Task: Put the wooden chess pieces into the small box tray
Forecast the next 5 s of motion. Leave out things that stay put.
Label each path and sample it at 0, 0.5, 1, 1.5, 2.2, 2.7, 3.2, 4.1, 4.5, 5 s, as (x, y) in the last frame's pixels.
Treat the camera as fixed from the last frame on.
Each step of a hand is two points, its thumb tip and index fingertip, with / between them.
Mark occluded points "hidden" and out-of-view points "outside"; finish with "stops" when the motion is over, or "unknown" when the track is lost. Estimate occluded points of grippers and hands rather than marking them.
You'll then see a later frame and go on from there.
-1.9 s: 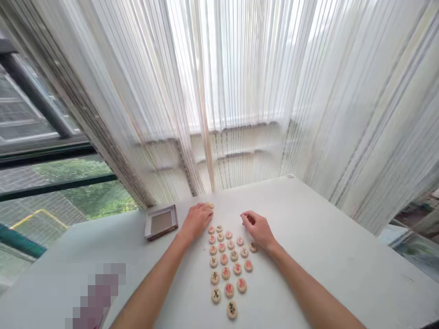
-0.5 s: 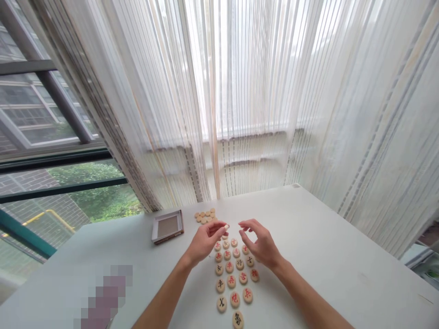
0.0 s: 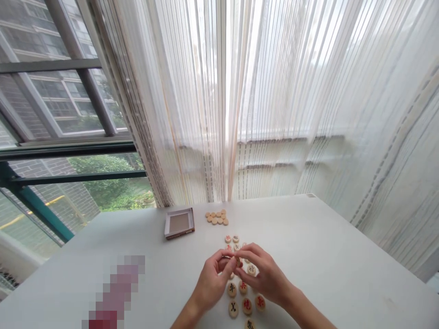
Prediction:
left hand: (236, 257)/(238, 257) (239, 265)/(236, 263) (236, 264)/(233, 256) (231, 257)/(230, 258) (234, 264)/(233, 255) (233, 267)/(235, 254) (235, 270)/(238, 258) (234, 263)/(234, 261) (234, 265)/(235, 258) (236, 268)/(235, 258)

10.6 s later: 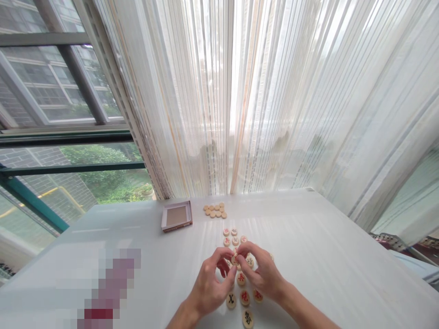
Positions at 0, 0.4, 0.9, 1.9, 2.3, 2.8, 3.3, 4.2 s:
left hand: (236, 267)/(236, 257) (234, 261)/(233, 255) (232, 259)/(233, 256) (235, 259)/(232, 258) (235, 263)/(233, 255) (236, 263)/(235, 256) (232, 258)/(233, 257) (233, 260)/(233, 255)
right hand: (240, 258)/(237, 257) (238, 263)/(234, 257) stops

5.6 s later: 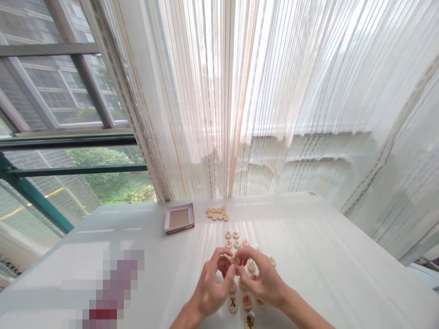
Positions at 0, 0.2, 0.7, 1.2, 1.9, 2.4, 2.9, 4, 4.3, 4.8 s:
round wooden chess piece with red character: (235, 260) (234, 262) (234, 260) (224, 245) (223, 243) (217, 241) stops
left hand: (236, 264)/(234, 259) (236, 261)/(232, 260) (236, 262)/(234, 259) (224, 247)/(226, 244) (222, 243)/(222, 239) (218, 242)/(215, 239) stops
right hand: (240, 268)/(236, 260) (239, 270)/(233, 264) (238, 266)/(234, 260) (246, 254)/(239, 248) (262, 228)/(259, 227) (237, 279)/(234, 276) (234, 276)/(229, 272) (235, 279)/(228, 270) (236, 282)/(229, 273) (235, 309)/(235, 294)

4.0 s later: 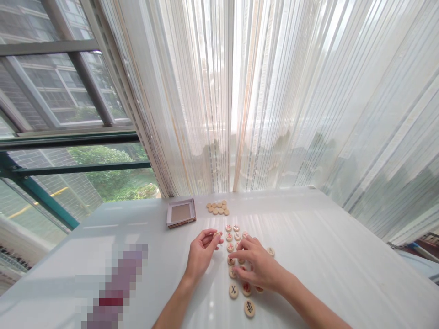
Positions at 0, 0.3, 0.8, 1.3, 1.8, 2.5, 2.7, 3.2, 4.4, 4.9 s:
round wooden chess piece with red character: (219, 234) (220, 234) (219, 234) (225, 242) (230, 260) (233, 307) (233, 308) (236, 312) (236, 307) (236, 307)
left hand: (220, 234)/(217, 232) (220, 234)/(217, 232) (220, 234)/(217, 232) (229, 243)/(225, 241) (233, 263)/(232, 260) (229, 306)/(232, 304) (229, 314)/(232, 300) (233, 314)/(234, 309) (224, 215)/(228, 212) (209, 210)/(214, 203)
right hand: (236, 269)/(228, 260) (236, 271)/(229, 262) (236, 296)/(236, 282) (244, 271)/(254, 269) (249, 286)/(263, 278) (250, 290)/(265, 282) (250, 289)/(267, 280) (248, 282)/(266, 275) (265, 215)/(261, 222) (265, 214)/(261, 224)

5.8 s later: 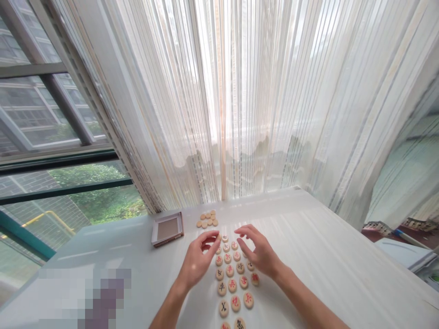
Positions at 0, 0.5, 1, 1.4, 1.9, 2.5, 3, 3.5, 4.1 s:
round wooden chess piece with black character: (219, 235) (217, 260) (218, 265) stops
left hand: (219, 238)/(220, 233) (222, 264)/(224, 261) (219, 263)/(222, 261) (221, 264)/(219, 264) (221, 265)/(221, 258) (224, 270)/(226, 261) (222, 269)/(223, 258) (219, 264)/(219, 264) (221, 266)/(222, 261)
right hand: (240, 239)/(234, 234) (227, 266)/(221, 265) (227, 271)/(222, 264) (226, 272)/(216, 261) (226, 267)/(218, 258) (225, 264)/(226, 264) (227, 265)/(221, 260) (224, 268)/(218, 266) (225, 264)/(221, 263)

